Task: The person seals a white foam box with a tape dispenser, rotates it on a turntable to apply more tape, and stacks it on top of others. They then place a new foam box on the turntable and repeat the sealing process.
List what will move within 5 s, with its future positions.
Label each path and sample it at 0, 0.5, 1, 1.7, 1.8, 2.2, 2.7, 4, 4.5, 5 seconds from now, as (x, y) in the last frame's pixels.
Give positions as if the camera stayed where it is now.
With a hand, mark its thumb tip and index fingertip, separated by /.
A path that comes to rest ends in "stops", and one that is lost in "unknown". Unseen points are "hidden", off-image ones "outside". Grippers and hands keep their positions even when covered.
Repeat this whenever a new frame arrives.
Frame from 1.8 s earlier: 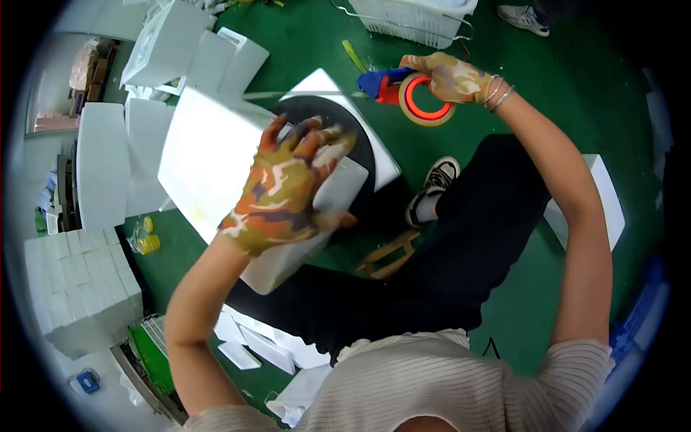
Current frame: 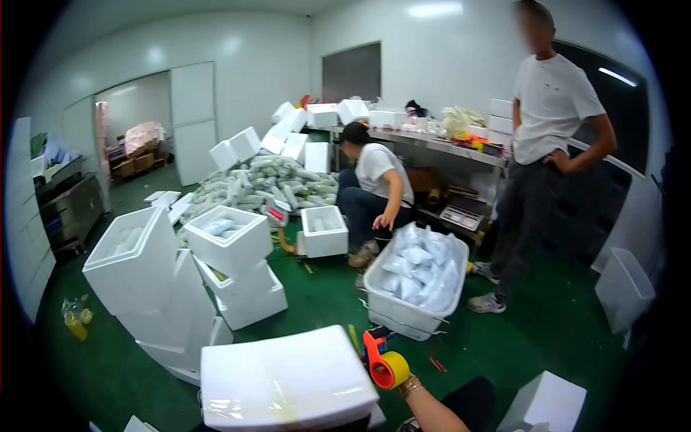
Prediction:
red and blue tape dispenser: (384, 361) (385, 376) hidden (507, 337) (414, 333) (308, 352) (416, 384) (395, 383) (396, 378) (362, 331)
white foam box: (286, 383) (291, 384) (577, 361) (586, 382) stops
white foam box: (132, 262) (132, 262) (132, 262) (125, 264) (125, 260) (187, 334) (216, 431) outside (315, 405) (334, 381)
white foam lid: hidden hidden hidden outside outside outside outside (285, 393) (305, 390) (311, 392)
left hand: outside/(313, 428) (251, 406)/(242, 395) (536, 374)/(538, 359) (156, 256)/(138, 237) (150, 248)/(138, 242) (205, 397)/(188, 370) outside/(155, 431) (204, 371)/(203, 365) (304, 331)/(282, 331) (304, 337)/(281, 336)
right hand: (388, 362)/(373, 356) (376, 390)/(375, 385) unknown

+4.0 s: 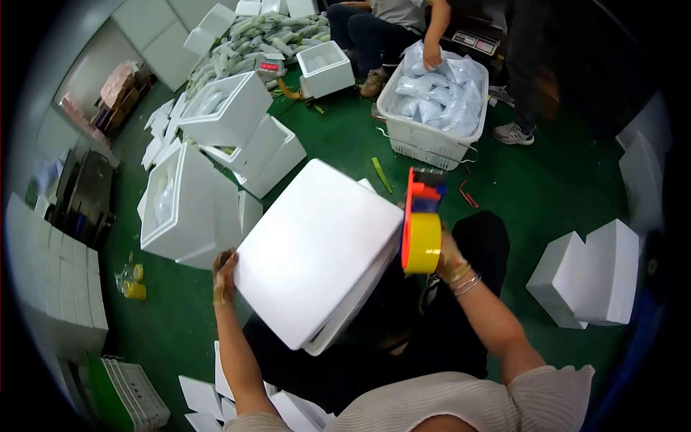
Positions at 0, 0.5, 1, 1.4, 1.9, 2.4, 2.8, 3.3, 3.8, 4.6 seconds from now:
red and blue tape dispenser: (422, 224) (423, 218) (380, 163) (379, 193) (366, 172) (393, 189) (430, 253) (358, 169) (487, 227) (464, 277)
white foam box: (343, 313) (341, 260) (361, 222) (353, 223) (349, 222) (352, 236) (333, 263) (346, 240) (369, 243) (323, 261)
white foam lid: (315, 251) (329, 244) (342, 239) (339, 235) (335, 236) (336, 247) (325, 258) (342, 235) (352, 239) (313, 258)
left hand: (232, 258)/(230, 251) (314, 176)/(294, 182) (318, 182)/(297, 189) (301, 192)/(287, 195) (311, 185)/(301, 193) (308, 183)/(289, 195) (292, 185)/(283, 194) (404, 307)/(413, 265) (427, 210)/(419, 172) (253, 171)/(245, 183)
right hand: (413, 232)/(403, 218) (420, 221)/(408, 216) (396, 159)/(394, 149) (389, 188)/(386, 179) (376, 164)/(371, 153) (410, 179)/(391, 170) (450, 254)/(443, 232) (376, 162)/(359, 151) (505, 218)/(484, 209) (488, 269)/(466, 255)

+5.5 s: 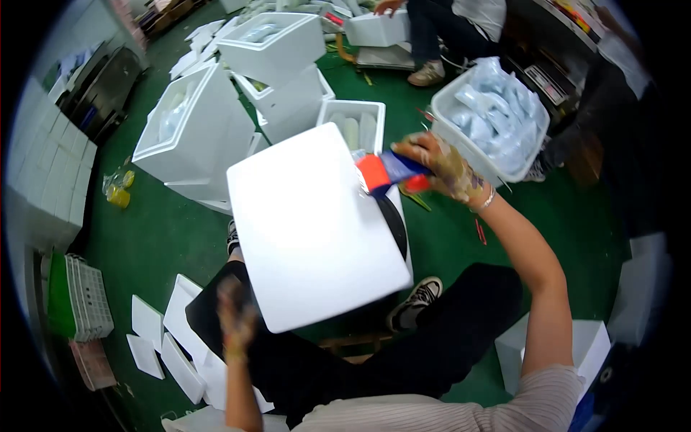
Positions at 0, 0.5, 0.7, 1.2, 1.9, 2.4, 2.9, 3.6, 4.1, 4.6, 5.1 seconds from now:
red and blue tape dispenser: (391, 173) (413, 179) (432, 179) (417, 183) (470, 256) (441, 364) (404, 392) (419, 371) (441, 387) (345, 363) (452, 179)
white foam box: (318, 229) (304, 230) (323, 198) (341, 211) (300, 221) (305, 237) (315, 238) (380, 321) (410, 296) (423, 271) (345, 200)
white foam lid: (316, 227) (296, 163) (295, 119) hidden hidden hidden hidden hidden hidden hidden (418, 198)
left hand: (250, 298)/(232, 277) (231, 286)/(229, 277) (225, 241)/(208, 220) (406, 209)/(425, 166) (237, 128)/(230, 128) (224, 171)/(221, 155) (238, 163)/(216, 155) (326, 382)/(373, 365) (452, 291)/(467, 265) (454, 284)/(471, 261) (302, 292)/(305, 267)
right hand: (416, 183)/(397, 150) (423, 190)/(417, 162) (417, 170)/(412, 152) (420, 177)/(408, 168) (489, 249)/(477, 241) (461, 367)/(462, 345) (417, 404)/(431, 379) (432, 382)/(441, 362) (461, 388)/(459, 371) (363, 341)/(345, 336) (465, 186)/(469, 147)

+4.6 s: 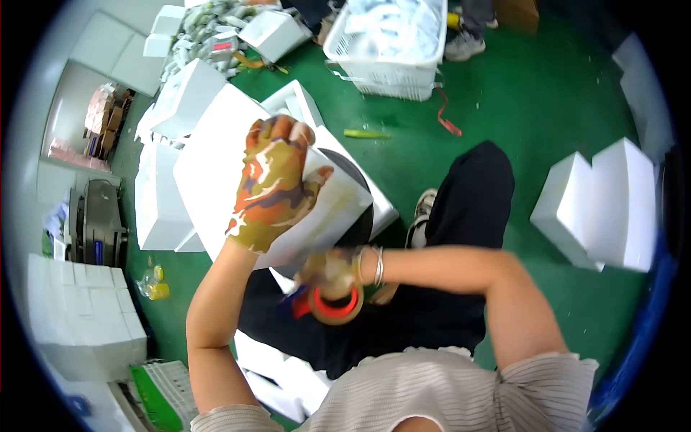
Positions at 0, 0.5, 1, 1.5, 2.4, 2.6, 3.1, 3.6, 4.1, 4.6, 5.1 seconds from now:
red and blue tape dispenser: (324, 301) (289, 99) (272, 140) (275, 154) (255, 116) (296, 142) (272, 149) (423, 154) (423, 148) (452, 171) (380, 278)
white foam box: (270, 178) (270, 171) (216, 197) (229, 197) (234, 214) (267, 222) (240, 208) (282, 202) (280, 221) (285, 177) (284, 188)
white foam lid: hidden (320, 131) (245, 168) (239, 179) (254, 191) hidden hidden hidden hidden hidden hidden
left hand: (322, 173)/(308, 144) (274, 259)/(277, 240) (183, 250)/(177, 249) (214, 173)/(210, 162) (169, 217)/(177, 214) (194, 192)/(193, 215) (311, 249)/(325, 194) (313, 126)/(309, 101) (191, 169)/(187, 174) (336, 178)/(334, 170) (328, 163)/(325, 165)
right hand: (330, 274)/(309, 276) (312, 94)/(270, 71) (299, 132)/(260, 107) (297, 144)/(268, 123) (258, 104)/(252, 85) (301, 135)/(295, 121) (272, 133)/(257, 128) (439, 139)/(409, 131) (438, 137)/(430, 134) (453, 152)/(454, 149) (401, 267)/(379, 255)

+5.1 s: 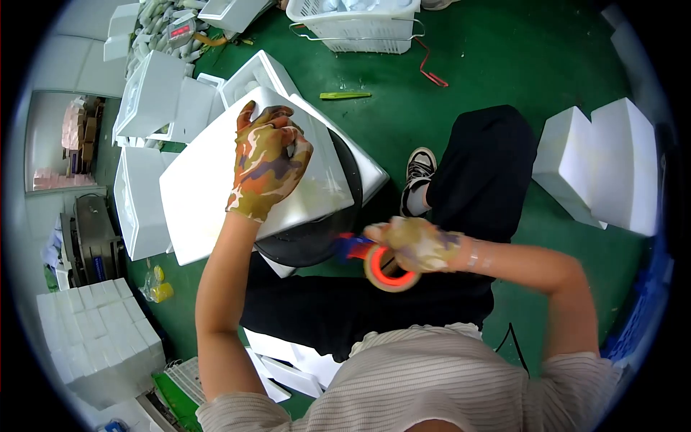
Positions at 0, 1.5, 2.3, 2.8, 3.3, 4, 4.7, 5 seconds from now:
red and blue tape dispenser: (378, 261) (321, 91) hidden hidden (294, 72) (241, 32) (284, 164) (278, 179)
white foam box: (254, 178) (259, 164) (651, 171) (661, 173) stops
white foam box: (259, 78) (259, 78) (259, 78) (259, 78) (264, 106) (212, 92) (266, 187) (266, 187)
white foam lid: hidden hidden hidden hidden hidden hidden (240, 355) (234, 336)
left hand: (299, 142)/(296, 145) (218, 233)/(213, 227) (646, 171)/(643, 154) (267, 119)/(257, 117) (246, 140)/(242, 143) (155, 140)/(154, 145) (255, 328)/(261, 340) (259, 349)/(268, 350)
right hand: (399, 246)/(373, 236) (338, 88)/(319, 85) unknown

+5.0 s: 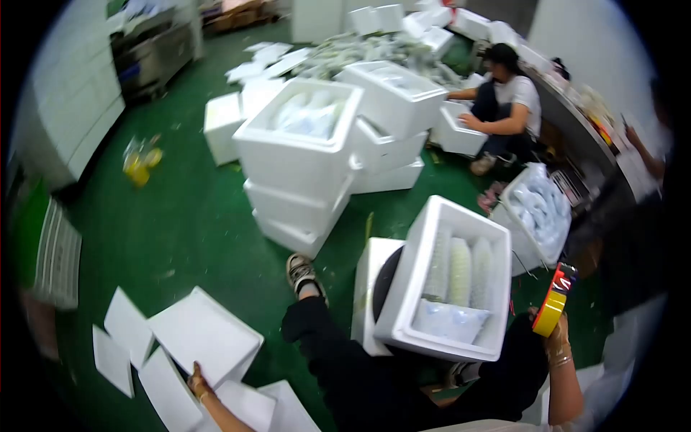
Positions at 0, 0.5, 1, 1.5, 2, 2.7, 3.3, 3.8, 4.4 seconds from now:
red and blue tape dispenser: (554, 301) (567, 256) (505, 204) (540, 277) (532, 269) (535, 261) (532, 241) (540, 328) (505, 247)
white foam box: (448, 281) (448, 281) (438, 294) (451, 284) (453, 277) (462, 281) (466, 280) (442, 283) (467, 280)
white foam lid: (205, 335) (489, 261) (464, 274) (481, 271) (482, 263) (488, 270) (491, 269) (464, 275) (507, 274)
left hand: (195, 362)/(196, 368) (448, 265)/(420, 256) (398, 314)/(381, 300) (409, 221)/(406, 219) (501, 215)/(483, 212) (509, 225)/(486, 219) (505, 222)/(484, 214) (491, 212)/(465, 205) (504, 357)/(518, 317)
right hand: (548, 307)/(541, 308) (562, 263)/(555, 253) (507, 214)/(498, 211) (539, 282)/(529, 279) (535, 279)/(531, 277) (542, 270)/(544, 263) (537, 232)/(534, 236) (548, 332)/(546, 317) (518, 251)/(513, 235)

